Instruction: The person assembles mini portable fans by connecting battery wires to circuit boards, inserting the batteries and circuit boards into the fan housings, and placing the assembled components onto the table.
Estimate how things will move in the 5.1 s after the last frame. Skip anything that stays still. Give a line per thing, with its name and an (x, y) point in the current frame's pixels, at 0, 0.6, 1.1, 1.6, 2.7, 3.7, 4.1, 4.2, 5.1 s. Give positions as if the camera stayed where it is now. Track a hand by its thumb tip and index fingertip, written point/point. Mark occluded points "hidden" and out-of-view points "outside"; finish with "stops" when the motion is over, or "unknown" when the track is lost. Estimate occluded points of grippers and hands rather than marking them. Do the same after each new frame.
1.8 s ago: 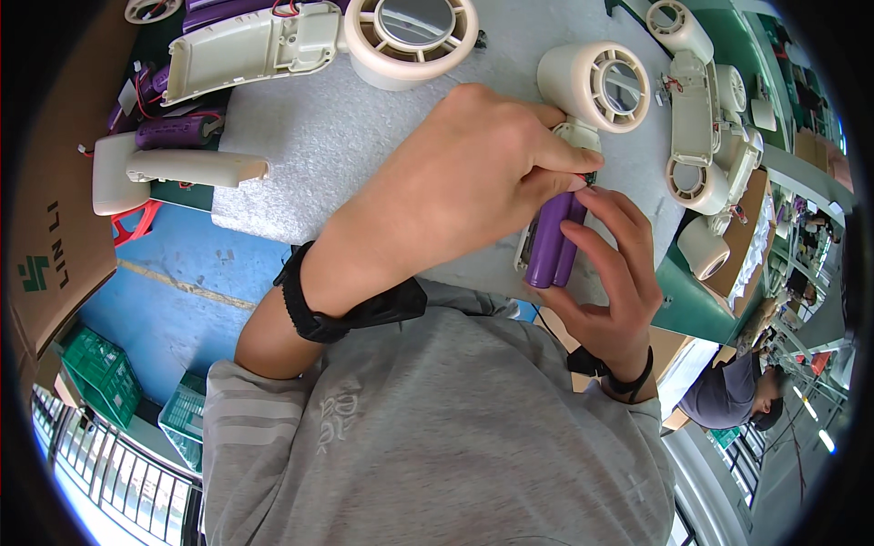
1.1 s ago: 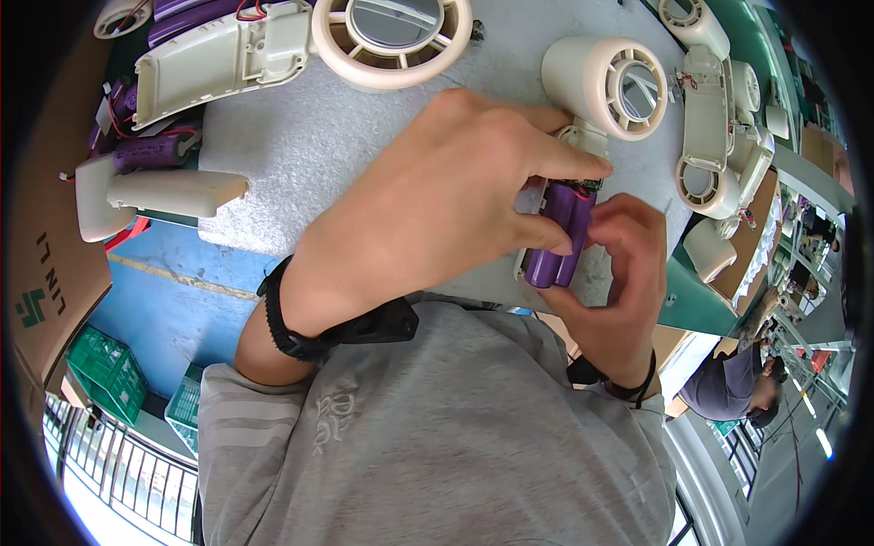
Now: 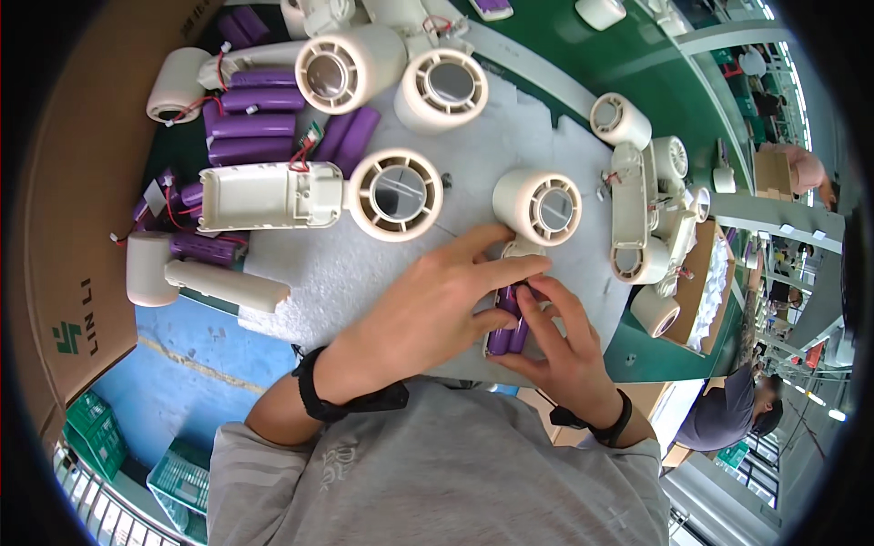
white mini fan housing: (524, 253) (591, 3) (591, 3) (591, 3) (591, 3) (591, 3) (591, 3) (591, 3) hidden
purple battery pack: (509, 319) (666, 133) (666, 133) (666, 133) (666, 133) (666, 133) (666, 133) (666, 133) hidden
white mini fan housing: hidden outside outside outside (500, 279) (506, 278) (514, 270) (513, 266) (524, 256)
purple battery pack: (264, 79) (264, 79) (264, 79) (264, 79) (264, 79) (257, 89) (761, 310) (666, 303) (541, 305)
small green circuit board: hidden hidden hidden hidden (514, 267) (508, 265) (507, 280) (504, 276) (492, 288)
left hand: (500, 316)/(539, 257) (513, 297)/(541, 232) (519, 291)/(537, 250) (523, 292)/(541, 252) (523, 282)/(524, 256) (513, 284)/(515, 265) (510, 297)/(517, 276) (504, 297)/(518, 272) (486, 300)/(507, 290)
right hand: (499, 350)/(519, 285) (583, 179)/(582, 117) outside outside (308, 98)/(276, 66) (267, 84)/(244, 49) (784, 291)/(792, 222) (638, 287)/(662, 260) (511, 289)/(516, 282)

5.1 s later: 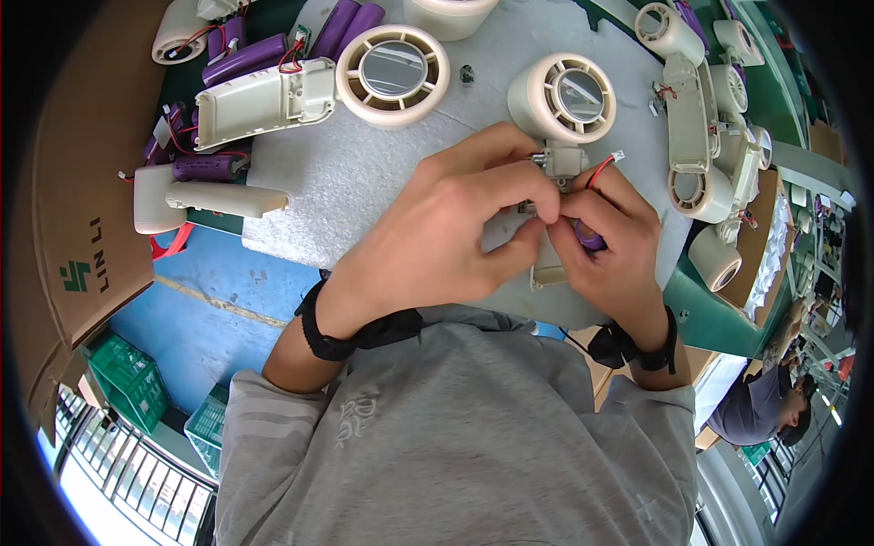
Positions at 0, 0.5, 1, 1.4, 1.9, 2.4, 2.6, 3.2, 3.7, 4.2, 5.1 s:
purple battery pack: (587, 235) (602, 232) (632, 269) (633, 233) (619, 235) (617, 237) (616, 242) (607, 249) (603, 215) (609, 211) (612, 222)
small green circuit board: (527, 206) (521, 203) (521, 205) (509, 205) (528, 190) (540, 182) (541, 186) (548, 188) (568, 193) (571, 183) (573, 184)
left hand: (520, 222)/(544, 208) (510, 221)/(541, 207) (548, 237)/(544, 211) (550, 216)/(535, 202) (522, 218)/(549, 174) (525, 214)/(548, 159) (523, 214)/(551, 165) (512, 210)/(562, 164) (521, 204)/(569, 171) (519, 201)/(555, 172) (525, 200)/(557, 176)
right hand: (552, 213)/(557, 204) (557, 218)/(562, 203) (586, 284)/(578, 284) (573, 200)/(581, 192) (561, 214)/(568, 202) (564, 219)/(571, 210) (564, 222)/(570, 213) (554, 222)/(559, 213) (562, 199)/(578, 151) stops

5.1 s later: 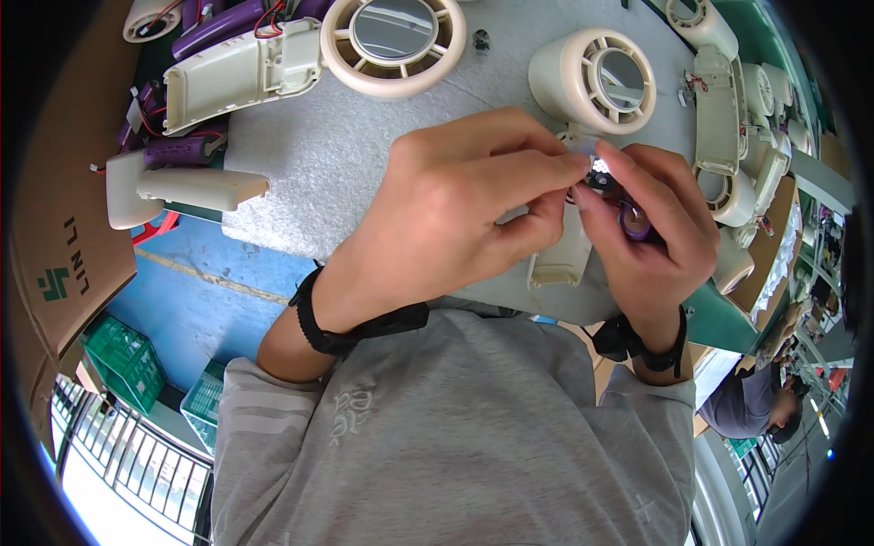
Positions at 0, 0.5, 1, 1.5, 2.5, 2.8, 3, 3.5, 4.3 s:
small green circuit board: (597, 173) (582, 187) (580, 179) (583, 188) (577, 187) (579, 180) (578, 180) (578, 174) (587, 189)
left hand: (541, 186)/(582, 163) (529, 193)/(580, 150) (529, 180)/(584, 146) (527, 183)/(602, 174) (543, 203)/(583, 182) (541, 194)/(585, 176) (542, 191)/(584, 172) (544, 194)/(586, 171) (554, 203)/(594, 183)
right hand: (585, 190)/(601, 143) (592, 202)/(603, 171) (588, 190)/(600, 163) (585, 199)/(604, 164) (633, 244)/(640, 232) (621, 243)/(629, 239) (624, 242)/(632, 241) (629, 233)/(637, 228) (712, 258)/(725, 254)

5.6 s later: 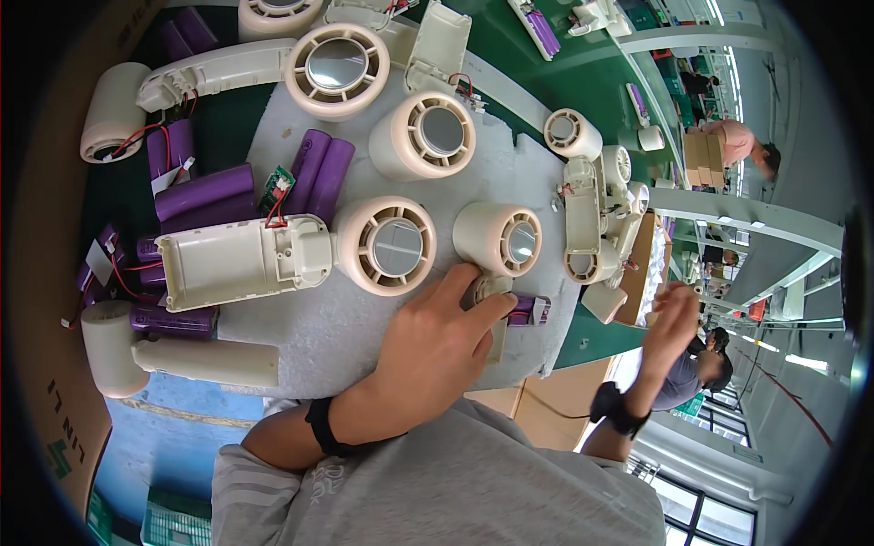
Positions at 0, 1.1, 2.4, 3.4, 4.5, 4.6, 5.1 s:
white mini fan housing: (493, 281) (493, 282) (504, 299) (534, 312) stops
purple battery pack: (529, 311) (529, 311) (529, 311) (521, 309) (501, 385) (488, 377) (487, 354)
white mini fan housing: hidden hidden (585, 59) (495, 135) stops
small green circuit board: hidden hidden (494, 296) (494, 307) (509, 307) stops
small green circuit board: hidden hidden (563, 58) (479, 103) stops
left hand: (476, 330)/(503, 300) (475, 330)/(505, 303) (471, 304)/(502, 289) (468, 318)/(501, 302) (482, 326)/(509, 297) (484, 324)/(512, 296) (490, 324)/(512, 298)
right hand: (668, 289)/(662, 292) (669, 286)/(672, 280) (623, 114)/(639, 110) (516, 330)/(522, 285) (501, 401)/(511, 364) (489, 397)/(499, 358) (486, 384)/(500, 344)

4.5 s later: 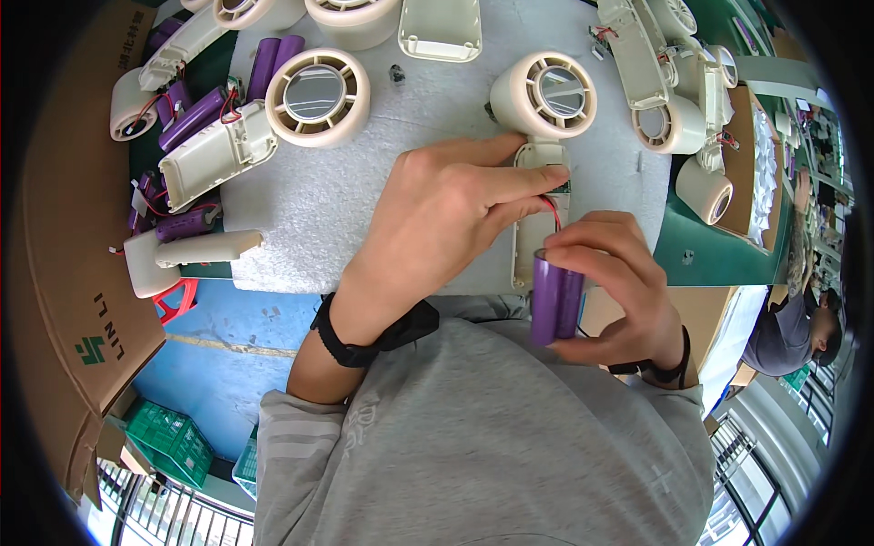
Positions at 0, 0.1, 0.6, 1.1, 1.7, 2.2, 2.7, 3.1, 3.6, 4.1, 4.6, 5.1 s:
white mini fan housing: (544, 160) (545, 162) (535, 160) (539, 153) (538, 152) (538, 158) (600, 96) outside outside outside hidden hidden
purple battery pack: (556, 296) (541, 284) (545, 255) (543, 247) (541, 237) (537, 244) outside outside hidden hidden hidden hidden
white mini fan housing: (441, 20) (441, 20) (441, 20) (441, 20) (441, 20) (441, 20) (441, 20) (441, 20) outside (521, 137) (526, 156) (524, 146)
purple battery pack: (193, 119) (193, 119) (193, 119) (193, 119) (193, 119) (193, 119) (193, 119) (193, 119) (193, 119) (193, 119) (218, 99) (167, 3)
left hand: (526, 213)/(552, 170) (528, 209)/(556, 168) (533, 208)/(555, 170) (531, 209)/(554, 171) (518, 242)/(551, 177) (527, 240)/(551, 180) (577, 255)/(604, 163) (564, 217)/(572, 157) (574, 218)/(570, 179) (546, 170)/(536, 126) (536, 164)/(542, 124) (519, 168)/(545, 142)
right hand: (560, 321)/(552, 259) (547, 313)/(539, 251) (547, 297)/(551, 237) (545, 294)/(551, 237) (537, 279)/(557, 195) (531, 298)/(543, 214) (644, 213)/(639, 118) outside outside (434, 16)/outside (230, 94)/(199, 89) unknown

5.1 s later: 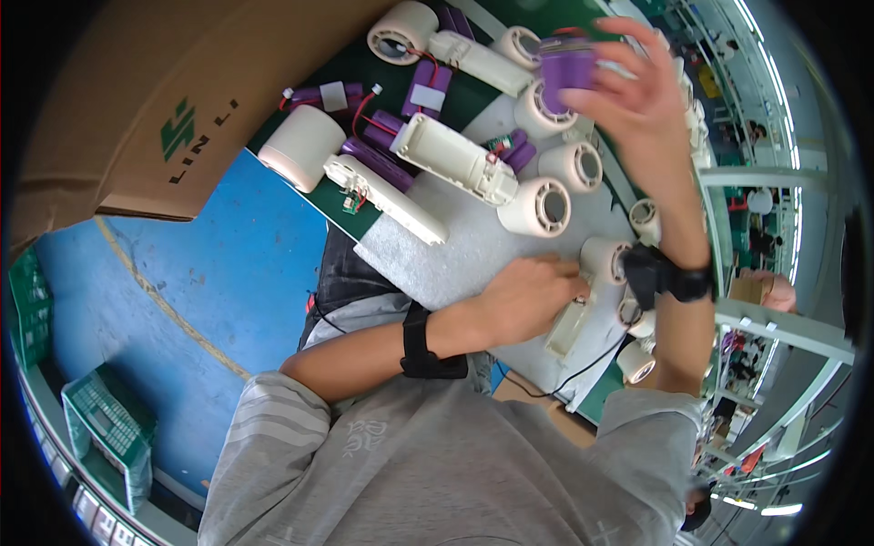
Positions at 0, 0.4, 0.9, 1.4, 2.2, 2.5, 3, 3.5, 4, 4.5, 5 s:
purple battery pack: (567, 74) (680, 321) (632, 336) (593, 343) (599, 348) (602, 348) (600, 338) stops
small green circuit board: hidden (573, 276) (566, 292) (565, 292) (560, 300) (561, 307) (562, 301) (562, 296) stops
left hand: (557, 302)/(579, 295) (548, 300)/(574, 296) (560, 310)/(571, 294) (560, 316)/(570, 293) (551, 319)/(571, 303) (559, 323)/(577, 309) (566, 315)/(570, 303) (545, 314)/(581, 291) (551, 313)/(575, 290) stops
right hand: (578, 98)/(597, 26) (689, 325)/(680, 276) (600, 330)/(607, 317) (559, 323)/(582, 320) (570, 339)/(583, 327) (569, 334)/(580, 320) (575, 313)/(586, 304) (567, 322)/(576, 311) stops

